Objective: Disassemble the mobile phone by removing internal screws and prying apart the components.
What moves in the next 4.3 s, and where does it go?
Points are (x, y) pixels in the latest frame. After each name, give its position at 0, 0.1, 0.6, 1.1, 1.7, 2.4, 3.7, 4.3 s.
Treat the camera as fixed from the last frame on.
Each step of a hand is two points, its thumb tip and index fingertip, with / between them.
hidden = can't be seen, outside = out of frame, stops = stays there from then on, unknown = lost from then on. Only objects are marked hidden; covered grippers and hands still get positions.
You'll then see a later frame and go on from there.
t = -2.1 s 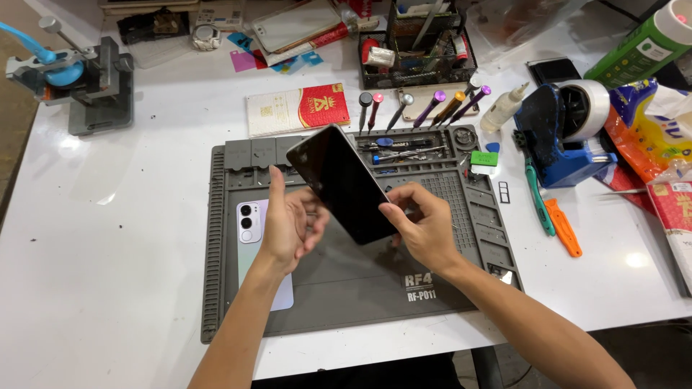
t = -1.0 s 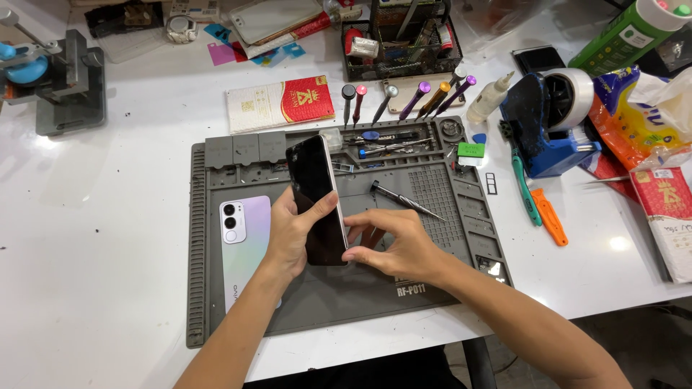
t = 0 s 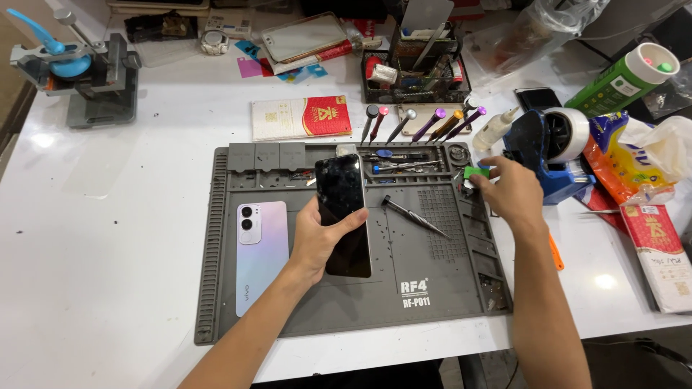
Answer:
green-handled pry blade: (477, 173) (479, 169) (482, 156) (483, 173) (488, 181) (488, 181) (399, 215) (391, 209)
small silver metal phone part: (481, 183) (481, 183) (481, 183) (481, 183) (409, 191) (468, 175) stops
right hand: (475, 179)/(483, 165) (476, 178)/(485, 161) (478, 159)/(478, 152) (468, 181)/(471, 168) (404, 201)/(415, 186) (482, 162)/(485, 160) (386, 221)/(398, 217) (386, 217)/(383, 203)

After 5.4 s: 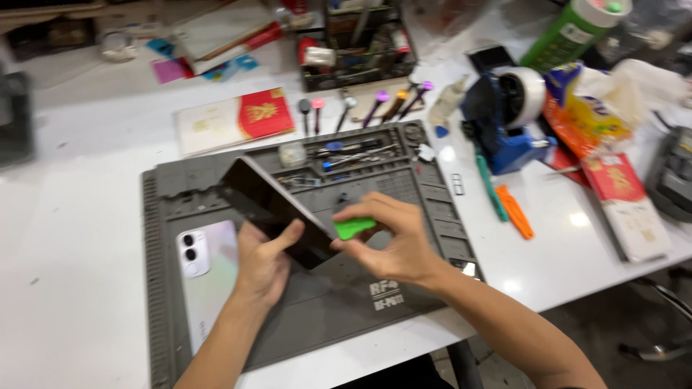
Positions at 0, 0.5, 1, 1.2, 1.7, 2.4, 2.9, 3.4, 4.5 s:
green-handled pry blade: (354, 227) (364, 212) (347, 223) (355, 209) (351, 211) (343, 217) (349, 213) (345, 214) (343, 218)
right hand: (334, 236)/(334, 220) (342, 221)/(350, 214) (336, 233)/(335, 223) (340, 220)/(339, 208) (343, 221)/(335, 209) (332, 225)/(325, 217) (339, 223)/(326, 209) (334, 226)/(331, 212) (329, 223)/(329, 216)

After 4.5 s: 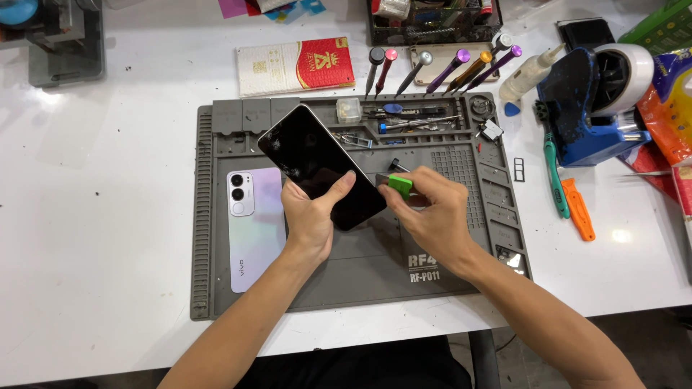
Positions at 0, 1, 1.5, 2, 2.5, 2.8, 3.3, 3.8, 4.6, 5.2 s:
black-screen smartphone: (322, 168) (319, 168) (319, 165) (316, 169) (317, 172) (317, 174) (323, 173) (331, 177) stops
green-handled pry blade: (399, 185) (399, 193) (401, 172) (385, 190) (391, 185) (393, 196) (473, 136) (511, 120) (503, 135) (497, 145)
left hand: (352, 177)/(333, 160) (348, 177)/(329, 160) (353, 173)/(330, 158) (353, 177)/(334, 162) (355, 180)/(335, 158) (355, 185)/(340, 164) (350, 189)/(335, 165) (347, 197)/(336, 168) (349, 179)/(335, 159) (343, 179)/(328, 162)
right hand: (384, 188)/(385, 181) (381, 189)/(383, 183) (377, 175)/(382, 165) (371, 177)/(369, 174) (373, 175)/(370, 175) (373, 181)/(370, 183) (457, 143)/(462, 110) (509, 128)/(511, 101) (472, 134)/(469, 126) (566, 100)/(559, 90)

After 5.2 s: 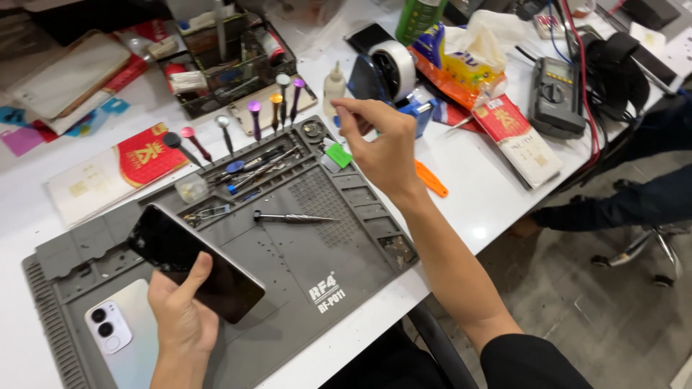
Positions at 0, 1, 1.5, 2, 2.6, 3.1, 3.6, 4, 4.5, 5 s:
black-screen smartphone: (197, 263) (202, 264) (206, 262) (201, 267) (211, 263) (210, 263) (204, 265) (204, 266) (203, 262) (210, 265)
left hand: (208, 256)/(189, 245) (210, 255)/(197, 244) (215, 254)/(197, 245) (211, 253)/(195, 248) (219, 253)/(204, 249) (223, 253)/(206, 255) (218, 254)/(195, 246) (217, 254)/(195, 247) (219, 252)/(191, 245) (228, 250)/(200, 240)
right hand: (340, 110)/(332, 105) (256, 253)/(248, 254) (255, 261)/(248, 262) (262, 256)/(252, 268) (279, 313)/(273, 324) (269, 375)/(284, 362) (246, 279)/(228, 260) (244, 274)/(224, 266) (246, 270)/(227, 262) (248, 257)/(235, 245)

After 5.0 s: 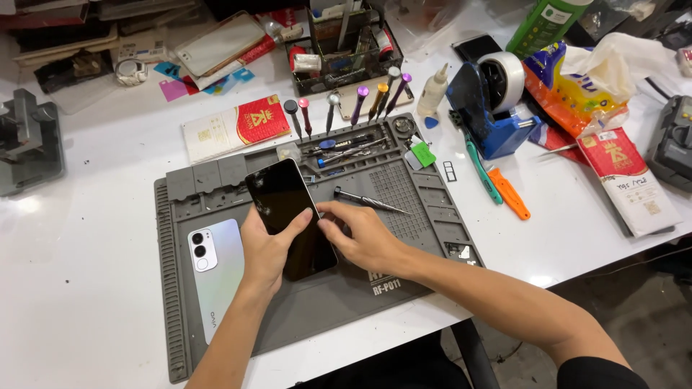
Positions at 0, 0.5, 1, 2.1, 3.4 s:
black-screen smartphone: (291, 219) (290, 223) (290, 221) (291, 221) (271, 209)
flat metal spudger: hidden hidden hidden outside (372, 207)
left hand: (309, 210)/(287, 197) (306, 212)/(284, 196) (305, 218)/(289, 200) (308, 218)/(288, 193) (282, 207)/(274, 202)
right hand: (322, 222)/(313, 209) (318, 237)/(312, 207) (342, 202)/(333, 201) outside (332, 211)/(342, 210)

